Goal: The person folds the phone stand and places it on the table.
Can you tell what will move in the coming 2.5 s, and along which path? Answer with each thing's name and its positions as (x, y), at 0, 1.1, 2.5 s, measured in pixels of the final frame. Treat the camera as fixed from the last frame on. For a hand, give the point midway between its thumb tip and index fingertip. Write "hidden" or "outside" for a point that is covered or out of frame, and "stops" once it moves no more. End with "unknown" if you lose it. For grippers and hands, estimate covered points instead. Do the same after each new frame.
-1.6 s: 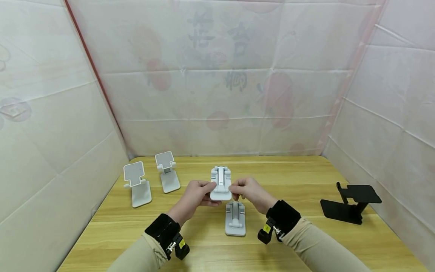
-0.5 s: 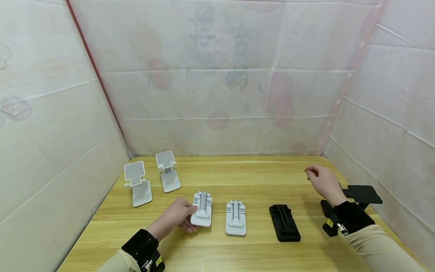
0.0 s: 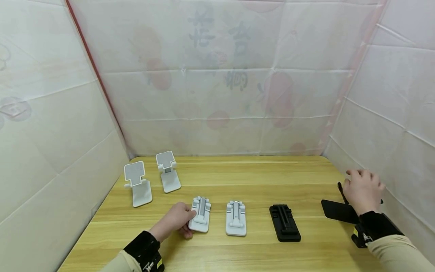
black phone stand: (345, 206) (345, 204) (323, 193)
left hand: (191, 221) (178, 208) (178, 215)
right hand: (349, 179) (357, 188) (336, 191)

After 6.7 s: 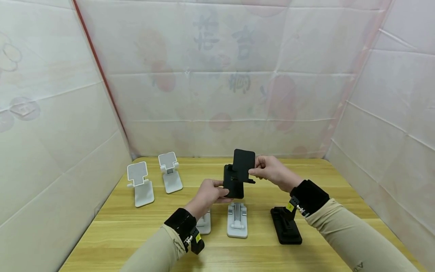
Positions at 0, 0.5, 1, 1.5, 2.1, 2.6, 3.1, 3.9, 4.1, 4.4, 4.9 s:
black phone stand: (239, 174) (238, 175) (238, 175) (238, 176) (239, 177) (236, 177) (233, 178) (231, 179) (231, 177) stops
right hand: (252, 174) (249, 174) (247, 172) (247, 170) (249, 169) (246, 165) (244, 164) (241, 174) (241, 177) stops

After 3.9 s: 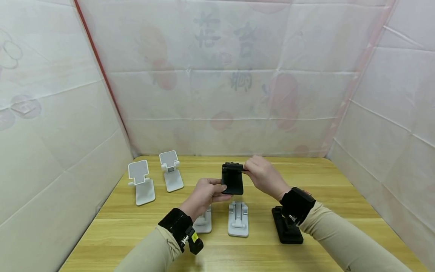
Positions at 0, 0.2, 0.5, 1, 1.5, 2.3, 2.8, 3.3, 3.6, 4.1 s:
left hand: (223, 185) (223, 184) (224, 182) (225, 180) (221, 175) (222, 175) (222, 177) (225, 179) stops
right hand: (242, 174) (242, 176) (241, 178) (243, 179) (243, 179) (239, 180) (240, 178) (240, 180) (241, 183) (244, 180)

